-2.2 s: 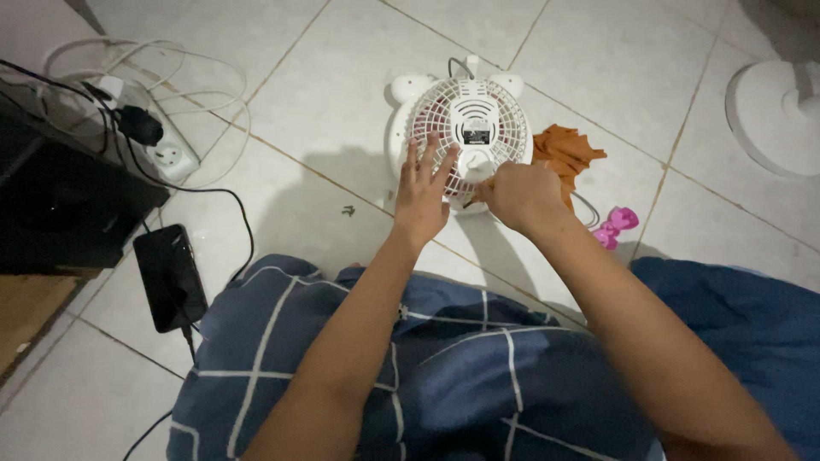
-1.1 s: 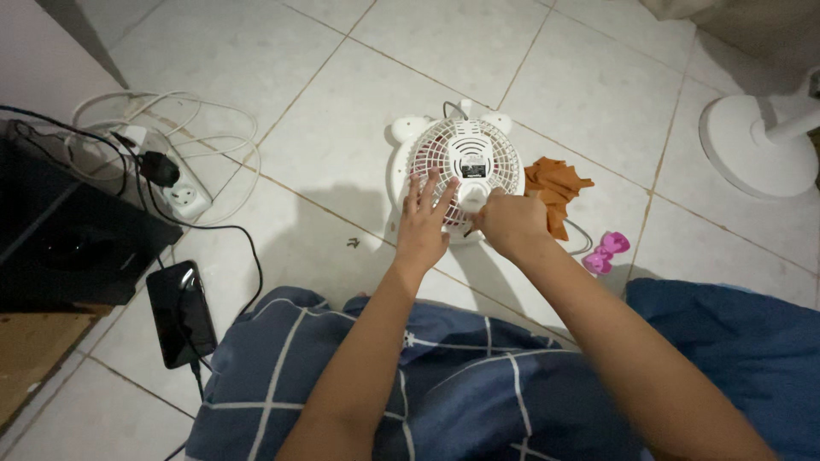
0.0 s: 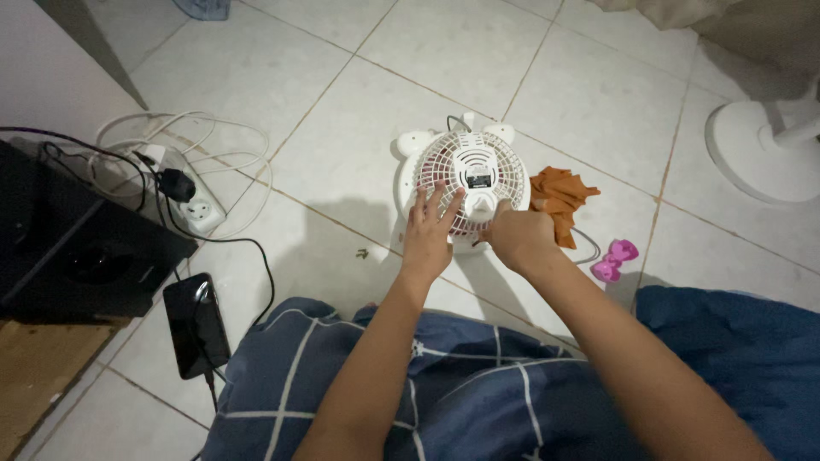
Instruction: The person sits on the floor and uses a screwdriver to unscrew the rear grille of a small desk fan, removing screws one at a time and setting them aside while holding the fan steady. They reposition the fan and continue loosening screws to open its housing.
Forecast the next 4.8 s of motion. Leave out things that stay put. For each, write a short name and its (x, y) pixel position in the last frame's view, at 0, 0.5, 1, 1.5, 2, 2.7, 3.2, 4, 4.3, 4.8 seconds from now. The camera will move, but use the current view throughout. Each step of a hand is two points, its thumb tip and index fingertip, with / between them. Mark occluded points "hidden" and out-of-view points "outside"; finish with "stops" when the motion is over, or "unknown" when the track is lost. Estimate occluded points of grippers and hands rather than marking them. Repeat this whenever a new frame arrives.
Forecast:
orange-handled screwdriver: (487, 237) (481, 242) (487, 238) (494, 235) (494, 236) (548, 229) (592, 230) (563, 220) stops
left hand: (445, 241)/(462, 190) (446, 243)/(460, 191) (452, 246)/(463, 192) (451, 247)/(464, 193) (450, 247)/(465, 194) (453, 247)/(464, 195) (448, 248)/(459, 194) (350, 233)/(348, 228) (353, 243)/(354, 243) (352, 251)/(349, 252)
right hand: (482, 236)/(502, 221) (475, 243)/(492, 231) (475, 237)/(491, 220) (493, 228)/(520, 222) (488, 232)/(514, 220) (559, 226)/(573, 233) (619, 235)/(604, 238) (592, 229)/(579, 230) (590, 229)/(578, 231) (584, 225)/(573, 229)

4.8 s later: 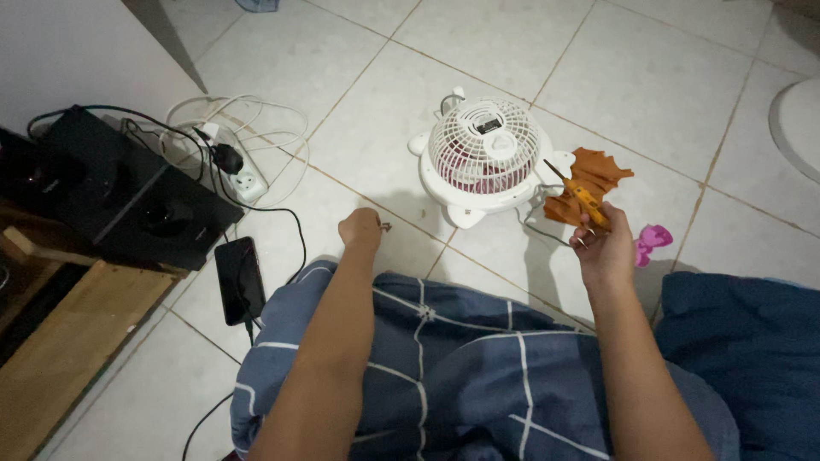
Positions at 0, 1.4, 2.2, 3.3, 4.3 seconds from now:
orange-handled screwdriver: (582, 199) (536, 195) (527, 211) (485, 216) (494, 228)
small metal screw: hidden hidden (460, 189) (441, 171) (480, 181)
left hand: (380, 227)/(377, 228) (434, 194)/(440, 189) (450, 188)/(455, 188) (436, 169)/(437, 164) (480, 187)/(479, 174)
right hand: (609, 206)/(597, 210) (568, 209)/(562, 209) (565, 213)/(555, 211) (516, 229)/(494, 230) (511, 235)/(496, 242)

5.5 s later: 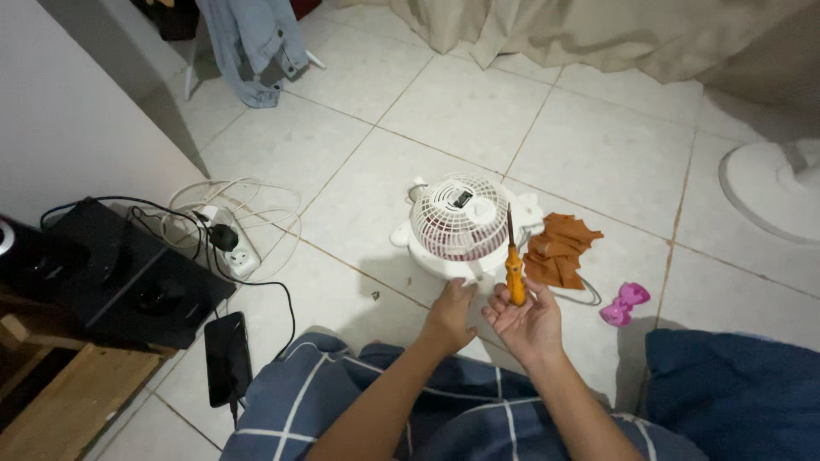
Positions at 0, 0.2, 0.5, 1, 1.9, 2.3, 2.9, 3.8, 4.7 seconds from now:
small white desk fan: (461, 227) (463, 226) (464, 225) (464, 226) (469, 238) (475, 252) stops
orange-handled screwdriver: (514, 262) (518, 263) (526, 263) (539, 257) (582, 248) (624, 243) (591, 245) (596, 246) (573, 310)
small metal screw: (509, 204) (514, 203) (525, 203) (545, 194) (600, 186) (662, 178) (588, 179) (529, 190) hidden
left hand: (476, 330)/(473, 285) (455, 294)/(446, 269) (413, 256)/(396, 234) (428, 272)/(423, 252) (493, 305)/(473, 295) (505, 320)/(489, 317) (504, 225)/(506, 218) (522, 192)/(527, 196) (530, 291)/(541, 299)
right hand: (529, 281)/(515, 283) (534, 281)/(519, 282) (540, 279)/(525, 280) (552, 275)/(536, 275) (587, 271)/(570, 265) (623, 267)/(609, 264) (607, 267)/(591, 266) (624, 271)/(626, 264) (584, 325)/(600, 313)

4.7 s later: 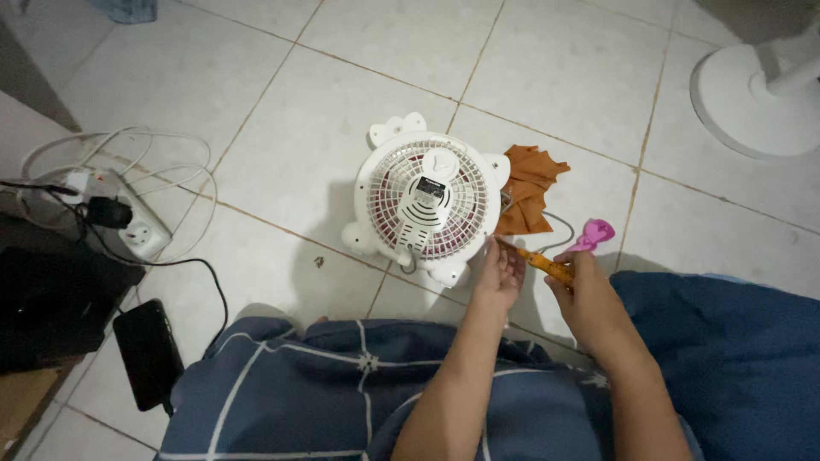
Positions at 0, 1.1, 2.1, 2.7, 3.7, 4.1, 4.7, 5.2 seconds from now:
small white desk fan: (427, 201) (427, 201) (432, 194) (430, 199) (435, 196) (437, 188) stops
orange-handled screwdriver: (538, 261) (512, 243) (487, 252) (463, 256) (464, 259) (449, 267) (458, 262) (466, 252)
left hand: (491, 235)/(503, 241) (483, 234)/(493, 232) (434, 236)/(453, 209) (411, 262)/(443, 229) (437, 265)/(446, 230) (450, 276)/(442, 263) (448, 269)/(450, 252) (454, 269)/(456, 247)
right hand: (549, 277)/(566, 261) (517, 258)/(523, 239) (480, 261)/(491, 243) (461, 261)/(462, 243) (445, 255)/(471, 242) (449, 279)/(451, 255) (449, 278)/(460, 250) (445, 257)/(478, 248)

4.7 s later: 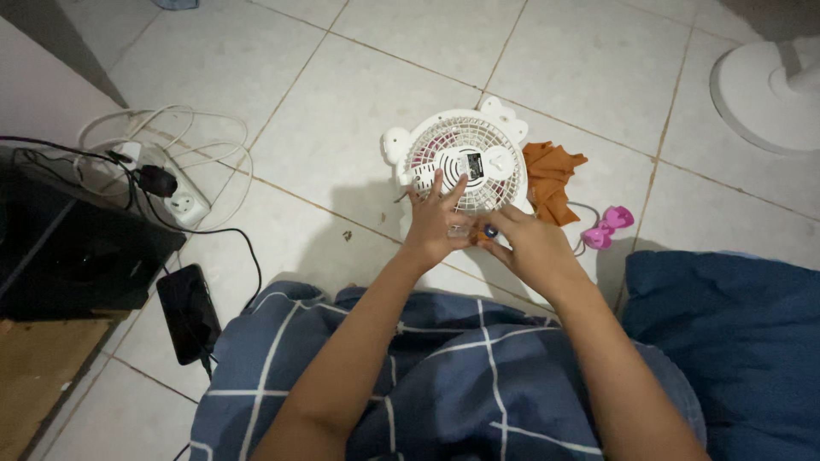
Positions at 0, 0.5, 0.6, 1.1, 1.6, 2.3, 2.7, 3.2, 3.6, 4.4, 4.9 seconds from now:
left hand: (470, 247)/(471, 231) (476, 246)/(478, 226) (470, 246)/(473, 230) (472, 247)/(470, 229) (470, 243)/(473, 232) (474, 249)/(470, 230) (449, 227)/(474, 210) (440, 214)/(467, 196) (435, 191)/(444, 183) (424, 229)/(412, 221) (421, 236)/(407, 222)
right hand: (476, 247)/(486, 222) (470, 230)/(501, 224) (479, 241)/(490, 216) (473, 223)/(499, 232) (484, 240)/(505, 231) (479, 243)/(478, 224) (469, 238)/(494, 233) (468, 250)/(482, 233) (476, 225)/(511, 232) (483, 248)/(492, 228) (477, 236)/(498, 218)

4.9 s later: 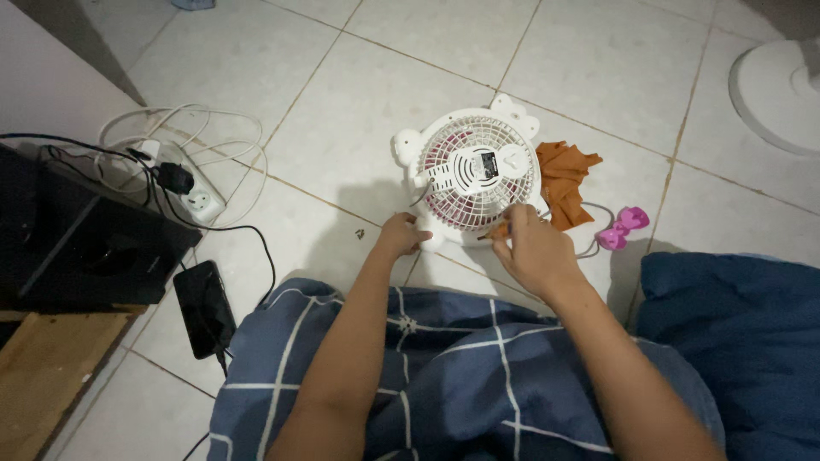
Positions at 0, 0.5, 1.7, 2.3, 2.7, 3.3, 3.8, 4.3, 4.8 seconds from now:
orange-handled screwdriver: (498, 232) (495, 230) (492, 226) (496, 231) (486, 238) (480, 242) (496, 229) (491, 226) (603, 208)
left hand: (433, 235)/(418, 221) (432, 236)/(417, 222) (470, 218)/(476, 180) (468, 217)/(477, 179) (470, 217)/(476, 180) (468, 217)/(476, 179) (468, 216)/(475, 178) (469, 216)/(477, 178) (475, 231)/(477, 226)
right hand: (491, 236)/(512, 218) (489, 226)/(513, 229) (482, 230)/(500, 211) (482, 230)/(506, 235) (485, 248)/(493, 236) (477, 248)/(487, 234) (479, 229)/(504, 217) (480, 229)/(508, 228) (601, 185)/(612, 205)

